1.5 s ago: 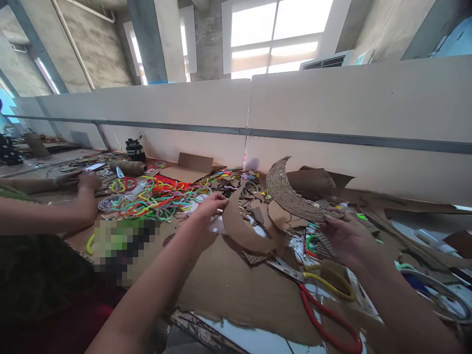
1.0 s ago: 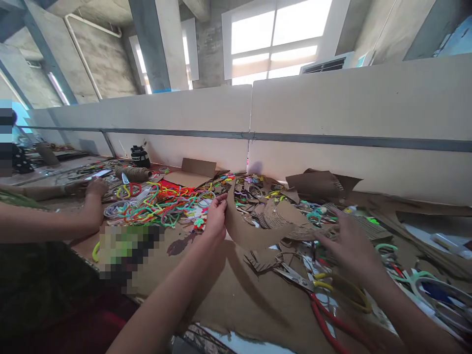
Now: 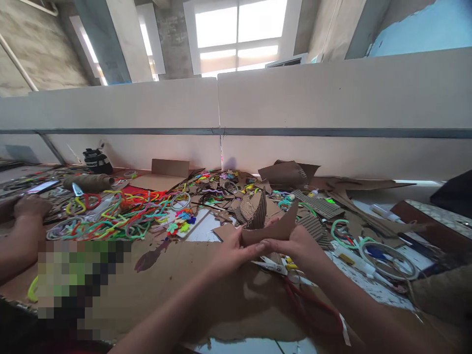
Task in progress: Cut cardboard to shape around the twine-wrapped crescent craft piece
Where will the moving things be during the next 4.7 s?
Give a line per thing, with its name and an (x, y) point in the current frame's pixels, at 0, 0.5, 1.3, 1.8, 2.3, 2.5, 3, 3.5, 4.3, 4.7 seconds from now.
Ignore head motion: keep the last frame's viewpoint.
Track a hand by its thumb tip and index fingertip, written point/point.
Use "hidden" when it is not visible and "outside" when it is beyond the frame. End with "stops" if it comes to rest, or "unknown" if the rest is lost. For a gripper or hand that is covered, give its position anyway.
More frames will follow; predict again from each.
plain cardboard crescent: (267, 235) (267, 231) (272, 243) (271, 243) (271, 244) (271, 244) (274, 248) (279, 253) (247, 227) (246, 228)
left hand: (265, 242)/(266, 230) (266, 243)/(266, 242) (277, 257)/(271, 270) (280, 262)/(269, 234) (279, 267)/(279, 247) (280, 268)/(281, 249) (275, 266)/(274, 258) (277, 269)/(277, 265) (255, 231)/(251, 219) (252, 234)/(249, 224)
right hand: (261, 241)/(262, 232) (269, 222)/(268, 210) (275, 218)/(271, 214) (270, 221)/(267, 217) (269, 221)/(271, 201) (269, 222)/(272, 201) (271, 219)/(267, 218) (276, 216)/(277, 231) (254, 240)/(260, 245) (257, 235)/(258, 236)

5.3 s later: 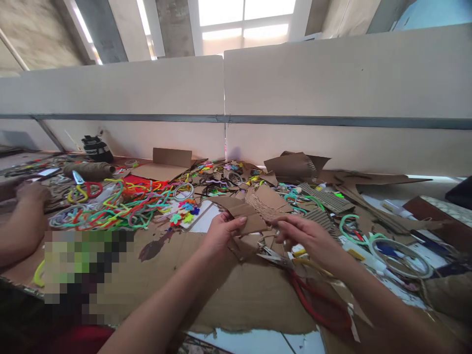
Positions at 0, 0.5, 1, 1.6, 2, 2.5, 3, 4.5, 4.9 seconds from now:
plain cardboard crescent: (244, 214) (226, 205) (223, 202) (244, 217) (253, 227) (233, 210) (241, 217) (250, 232) (252, 232)
red and yellow handled scissors: (298, 275) (297, 274) (305, 271) (317, 268) (316, 262) (303, 259) (290, 255) (292, 265) (293, 266)
left hand: (249, 220)/(246, 211) (229, 208)/(226, 203) (228, 204)/(225, 200) (251, 224)/(247, 217) (257, 234)/(253, 223) (241, 215)/(235, 206) (245, 220)/(242, 213) (255, 233)/(252, 222) (256, 236)/(255, 225)
right hand: (277, 228)/(272, 232) (328, 297)/(298, 267) unknown

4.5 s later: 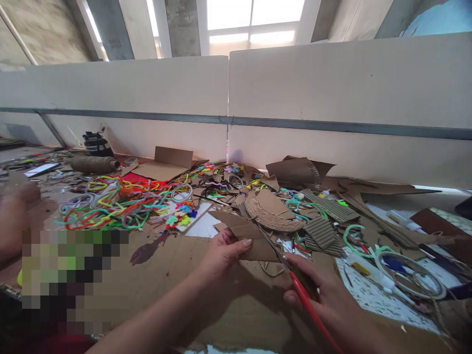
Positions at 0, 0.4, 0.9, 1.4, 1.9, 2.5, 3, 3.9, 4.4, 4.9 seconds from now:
plain cardboard crescent: (249, 239) (251, 240) (254, 245) (265, 253) (272, 264) (255, 244) (256, 247) (261, 253) (261, 252) (263, 257)
red and yellow handled scissors: (294, 277) (294, 278) (295, 278) (307, 268) (305, 277) (294, 280) (296, 281) stops
left hand: (254, 240)/(251, 228) (256, 244)/(254, 231) (259, 254)/(259, 237) (274, 266)/(273, 250) (278, 261)/(275, 250) (259, 236)/(254, 232) (258, 238)/(253, 234) (265, 247)/(260, 242) (265, 249)/(261, 242) (266, 257)/(267, 242)
right hand: (282, 288)/(277, 256) (283, 290)/(278, 258) (286, 290)/(278, 260) (286, 277)/(285, 254) (284, 280)/(286, 261) (278, 286)/(275, 258) (279, 285)/(278, 261) (281, 285)/(281, 262) (284, 288)/(281, 262) (282, 290)/(280, 264)

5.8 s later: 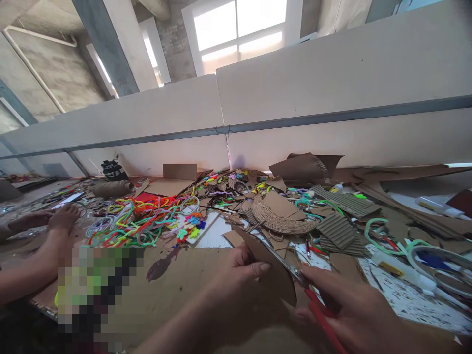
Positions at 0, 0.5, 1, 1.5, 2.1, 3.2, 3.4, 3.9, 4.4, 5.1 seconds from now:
plain cardboard crescent: (271, 267) (273, 273) (276, 277) (271, 278) (288, 298) (292, 290) (290, 291) (282, 258) (280, 257) (246, 251)
red and yellow handled scissors: (310, 293) (311, 292) (309, 285) (308, 280) (302, 291) (302, 291) (302, 291) (302, 291) (302, 291) (303, 282)
left hand: (275, 268)/(277, 255) (286, 279)/(284, 274) (284, 277)/(287, 267) (279, 272)/(285, 251) (294, 295)/(308, 266) (302, 312)/(312, 307) (302, 310)/(309, 300) (280, 276)/(279, 262) (281, 266)/(283, 267) (249, 238)/(248, 230)

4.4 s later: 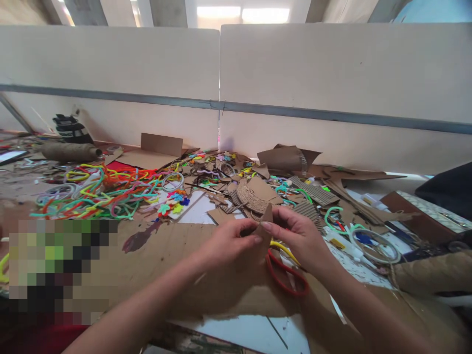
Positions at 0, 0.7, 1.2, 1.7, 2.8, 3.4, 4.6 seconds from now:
plain cardboard crescent: (263, 232) (232, 227) (234, 227) (246, 238) (247, 241) stops
red and yellow handled scissors: (279, 258) (274, 254) (285, 236) (274, 254) stops
left hand: (264, 239)/(264, 240) (237, 215)/(234, 208) (237, 215)/(235, 206) (251, 225)/(251, 219) (248, 228)/(248, 220) (249, 231)/(251, 219) (251, 232)/(253, 221)
right hand: (263, 221)/(260, 223) (288, 262)/(271, 241) (280, 245)/(272, 228) (267, 268)/(262, 236) (265, 261)/(259, 239) (266, 262)/(260, 241) (264, 263)/(258, 245)

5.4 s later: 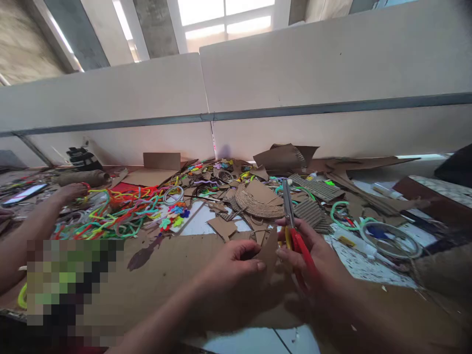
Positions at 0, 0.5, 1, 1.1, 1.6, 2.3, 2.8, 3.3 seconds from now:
plain cardboard crescent: (267, 261) (264, 261) (255, 230) (250, 229) (239, 221) (270, 257) (266, 245) (225, 217)
red and yellow handled scissors: (294, 238) (302, 232) (314, 235) (306, 240) (303, 237) (298, 243) (291, 252) (286, 247)
left hand: (265, 267)/(271, 263) (254, 244)/(261, 233) (258, 238)/(258, 232) (252, 233)/(252, 227) (235, 226)/(241, 218) (255, 251)/(271, 241) (273, 256)/(270, 244) (226, 219)/(224, 208)
right hand: (274, 248)/(279, 226) (280, 243)/(287, 225) (287, 232)/(300, 219) (279, 242)/(290, 227) (280, 235)/(286, 223) (278, 255)/(282, 231) (270, 254)/(274, 234) (275, 258)/(270, 236)

